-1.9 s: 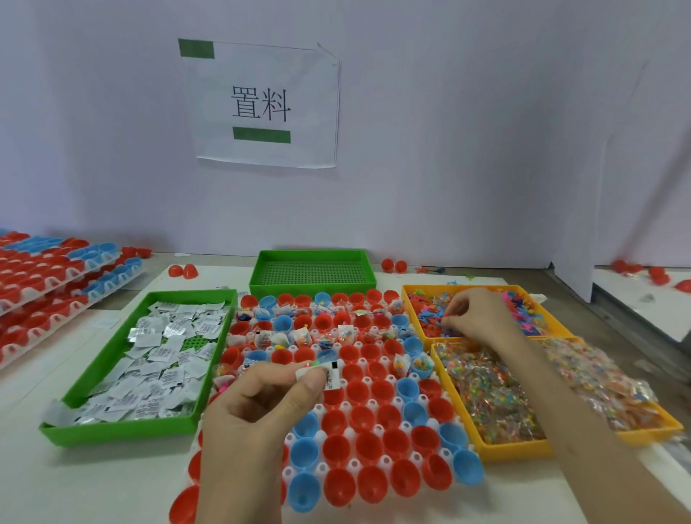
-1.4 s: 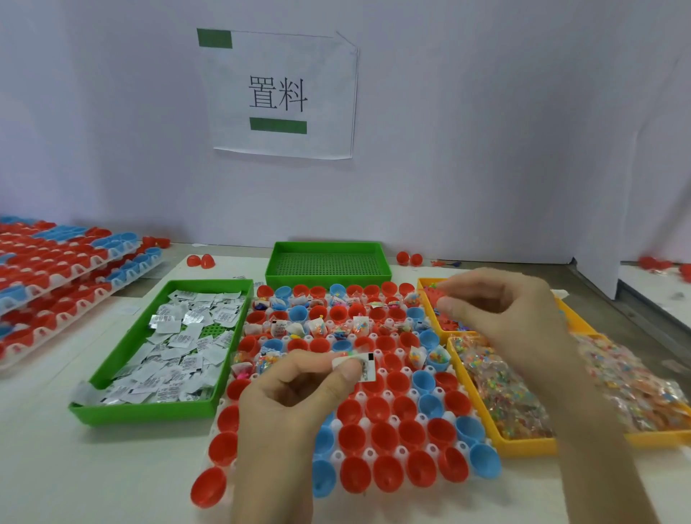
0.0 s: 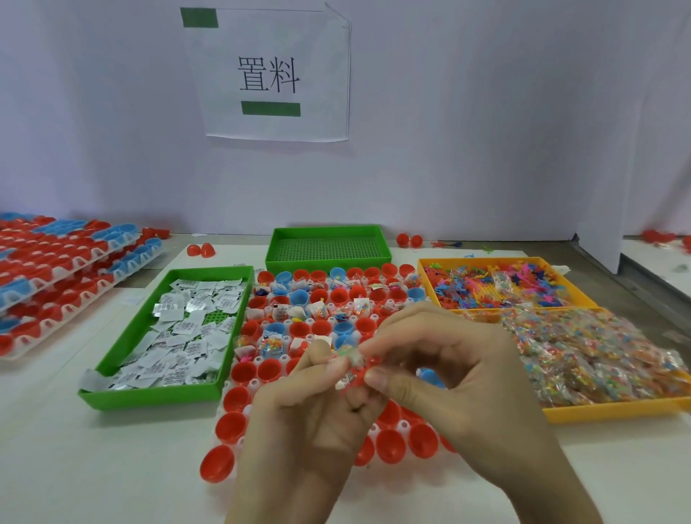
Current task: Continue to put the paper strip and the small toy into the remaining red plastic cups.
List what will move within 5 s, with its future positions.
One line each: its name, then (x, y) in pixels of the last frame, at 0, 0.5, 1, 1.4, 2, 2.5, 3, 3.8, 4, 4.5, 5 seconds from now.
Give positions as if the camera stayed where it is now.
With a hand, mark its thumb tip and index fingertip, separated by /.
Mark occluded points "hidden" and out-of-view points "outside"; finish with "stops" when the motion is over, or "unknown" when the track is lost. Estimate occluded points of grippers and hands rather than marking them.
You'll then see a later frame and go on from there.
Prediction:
white paper strip with candy packet: (348, 362) (383, 350) (343, 321) (343, 343) (340, 344) (346, 341) stops
small red toy: (361, 377) (382, 356) (346, 323) hidden hidden hidden hidden hidden hidden hidden hidden
white paper strip: hidden hidden hidden hidden hidden hidden hidden (150, 323) (157, 326) (353, 306) (371, 314)
small yellow toy: hidden hidden hidden hidden hidden hidden hidden (456, 243) (451, 264) (385, 309) (372, 310)
left hand: (363, 385)/(331, 375) (407, 381)/(380, 359) (214, 346)/(218, 332) (229, 341)/(234, 331) (198, 347)/(204, 335) (182, 355)/(184, 334) (176, 354)/(183, 349) (155, 324)/(149, 306) (162, 325)/(156, 317) (351, 306)/(347, 301) (376, 321)/(367, 303)
right hand: (365, 376)/(360, 348) (386, 361)/(385, 315) (344, 322)/(332, 312) (346, 341)/(333, 338) (341, 344)/(327, 328) (436, 274)/(429, 271) (462, 297)/(460, 289) (457, 251)/(451, 243) (448, 277)/(447, 262) (391, 330)/(385, 310) (401, 327)/(411, 320)

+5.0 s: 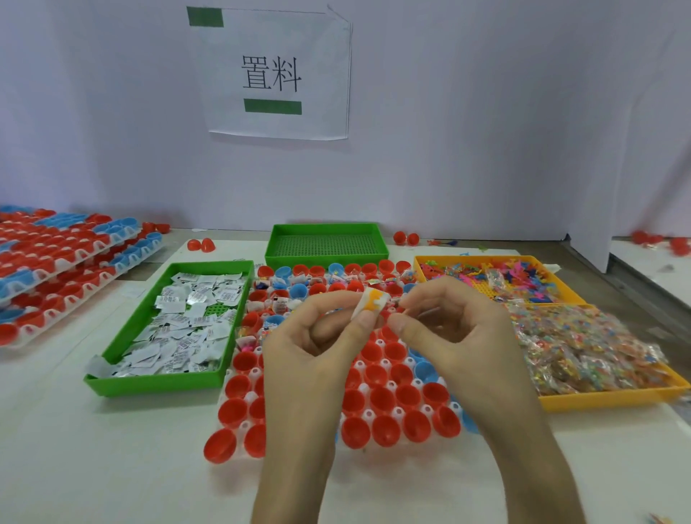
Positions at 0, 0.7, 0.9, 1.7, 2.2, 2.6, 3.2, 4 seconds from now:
white paper strip: (370, 304) (372, 325) (386, 327) (383, 326) (389, 344) (381, 327) (366, 307) (368, 333)
small yellow toy: (371, 300) (373, 322) (388, 323) (392, 321) (392, 323) (383, 325) (369, 304) (366, 333)
clear packet of colorful bits: hidden (491, 318) (444, 314) (370, 328) (381, 331) (373, 328) (364, 311) hidden
left hand: (375, 311)/(366, 293) (381, 333)/(377, 308) (396, 337)/(389, 311) (394, 342)/(383, 316) (382, 341)/(382, 320) (367, 342)/(369, 318) (235, 321)/(239, 309) (232, 324)/(237, 314)
right hand: (398, 318)/(407, 310) (495, 319)/(498, 315) (447, 306)/(452, 299) (390, 332)/(381, 312) (393, 336)/(394, 333) (378, 337)/(374, 317) (365, 310)/(361, 308) (360, 338)/(358, 333)

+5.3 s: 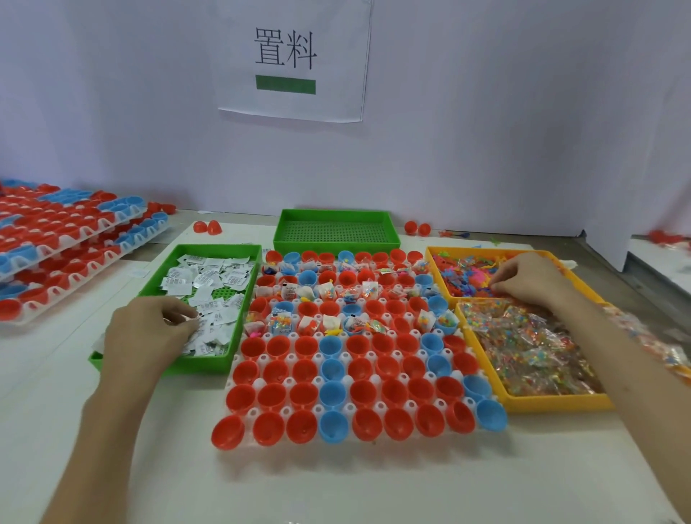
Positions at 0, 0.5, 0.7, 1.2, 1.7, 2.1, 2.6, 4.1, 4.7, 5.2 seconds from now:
white paper strip: (190, 319) (158, 286) (163, 289) (218, 268) (416, 286) (406, 301) (399, 305) (379, 308) (378, 311) (388, 313)
small red toy: hidden hidden hidden (482, 266) (456, 275) (427, 306) (415, 308) (389, 316) (386, 318) (401, 320)
clear packet of colorful bits: hidden hidden hidden hidden hidden hidden hidden hidden (475, 327) (448, 284)
left hand: (196, 321)/(198, 318) (135, 283)/(142, 266) (151, 287)/(149, 266) (220, 259)/(208, 244) (416, 270)/(400, 268) (408, 285)/(406, 274) (405, 305)/(391, 279) (376, 305)/(384, 296) (372, 308)/(381, 300) (393, 312)/(387, 300)
right hand: (490, 287)/(487, 288) (489, 267)/(488, 267) (467, 288)/(466, 285) (480, 270)/(478, 260) (475, 270)/(466, 253) (421, 296)/(438, 283) (482, 286)/(486, 275) (463, 339)/(462, 327) (480, 320)/(478, 324) (464, 277)/(457, 283)

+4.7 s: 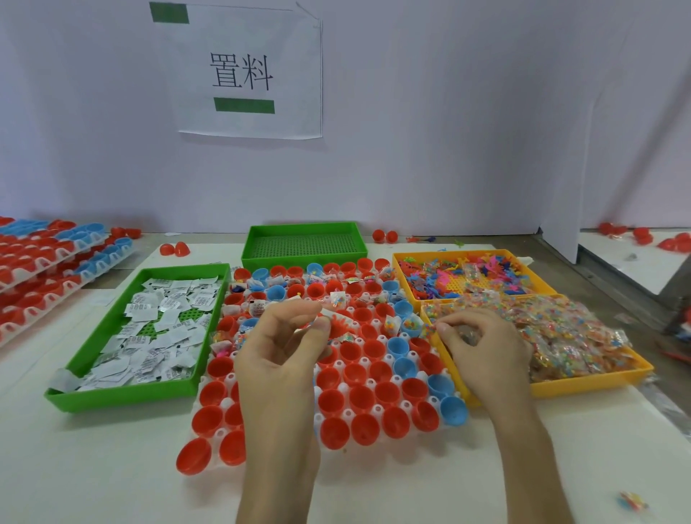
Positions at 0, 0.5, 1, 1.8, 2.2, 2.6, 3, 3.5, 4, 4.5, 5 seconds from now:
white paper strip: (339, 321) (351, 321) (348, 319) (373, 323) (363, 329) (367, 329) stops
small red toy: (338, 327) (353, 328) (350, 325) (375, 326) hidden hidden hidden hidden hidden hidden hidden
clear packet of colorful bits: (434, 327) (397, 289) (360, 315) (371, 322) hidden hidden hidden hidden hidden hidden hidden
white paper strip: hidden hidden hidden hidden hidden hidden hidden hidden (178, 331) (169, 295) (358, 278)
small pink toy: hidden hidden hidden hidden hidden hidden hidden hidden (432, 261) (406, 256) (354, 290)
left hand: (326, 319)/(330, 310) (345, 321)/(338, 310) (343, 318)/(329, 307) (271, 311)/(277, 297) (262, 318)/(267, 306) (256, 324)/(257, 317) (199, 330)/(212, 318) (182, 336)/(179, 334) (175, 340)/(181, 325) (176, 290)/(177, 281) (344, 291)/(340, 284)
right hand: (438, 321)/(437, 325) (412, 282)/(405, 288) (361, 312)/(354, 307) (367, 320)/(364, 316) (356, 329)/(354, 329) (359, 336)/(351, 324) (402, 274)/(394, 269) (420, 278)/(420, 275) (437, 268)/(439, 268) (411, 260)/(412, 259) (371, 316)/(370, 313)

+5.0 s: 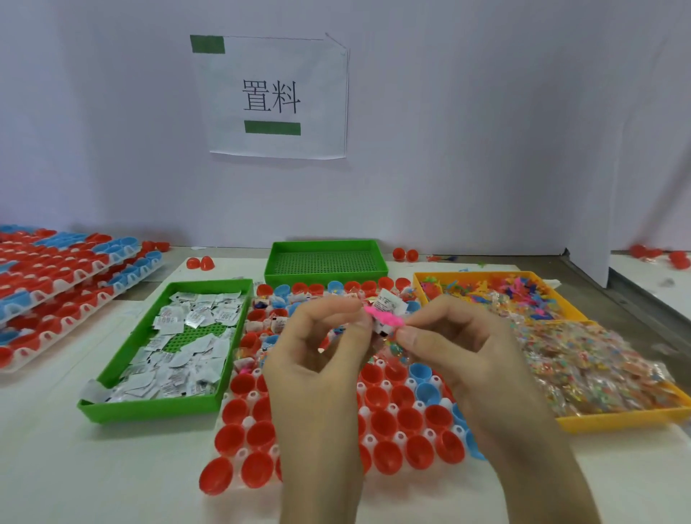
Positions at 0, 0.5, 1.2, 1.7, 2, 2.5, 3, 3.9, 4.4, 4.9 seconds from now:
white paper strip: (389, 306) (382, 325) (407, 347) (404, 353) (465, 333) (465, 360) (451, 379) (447, 387) (444, 387) (449, 392)
small pink toy: (384, 318) (383, 342) (397, 356) (400, 355) (463, 330) (462, 358) (454, 378) (448, 382) (445, 386) (452, 388)
left hand: (374, 318)/(372, 312) (377, 342)/(363, 323) (434, 369)/(378, 325) (415, 355)/(385, 335) (361, 331)/(365, 337) (333, 331)/(347, 344) (329, 329)/(339, 343) (325, 331)/(339, 348) (318, 332)/(331, 350) (265, 326)/(280, 338)
right hand: (402, 345)/(400, 341) (390, 364)/(398, 357) (416, 329)/(402, 323) (394, 375)/(389, 346) (454, 349)/(464, 325) (458, 365)/(455, 353) (454, 386)/(450, 382) (445, 385)/(441, 381) (448, 386)/(439, 375) (460, 364)/(453, 357)

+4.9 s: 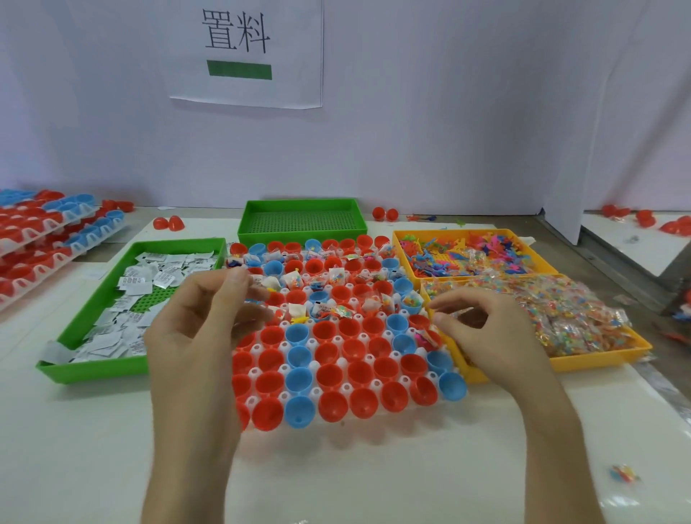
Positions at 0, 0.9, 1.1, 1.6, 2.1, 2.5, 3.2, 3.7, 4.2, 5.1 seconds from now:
white paper strip: hidden (125, 301) (131, 299) (129, 304) (175, 280) (340, 258) (385, 292) (379, 295) (379, 302) (332, 290)
clear packet of colorful bits: hidden (474, 307) (487, 292) (495, 282) (451, 284) (388, 251) (408, 272) (388, 304) (373, 307) (334, 305)
left hand: (232, 273)/(248, 284) (142, 296)/(140, 291) (146, 291)/(140, 283) (143, 304)/(131, 297) (196, 283)/(186, 269) (366, 281)/(345, 257) (411, 310)/(391, 269) (406, 313)/(385, 288) (370, 296)/(371, 274) (330, 301)/(323, 275)
right hand: (435, 313)/(429, 306) (481, 306)/(480, 297) (494, 294)/(493, 285) (507, 283)/(503, 274) (462, 277)/(457, 267) (395, 246)/(406, 235) (416, 267)/(425, 258) (385, 304)/(386, 279) (380, 298)/(386, 284) (429, 256)/(429, 248)

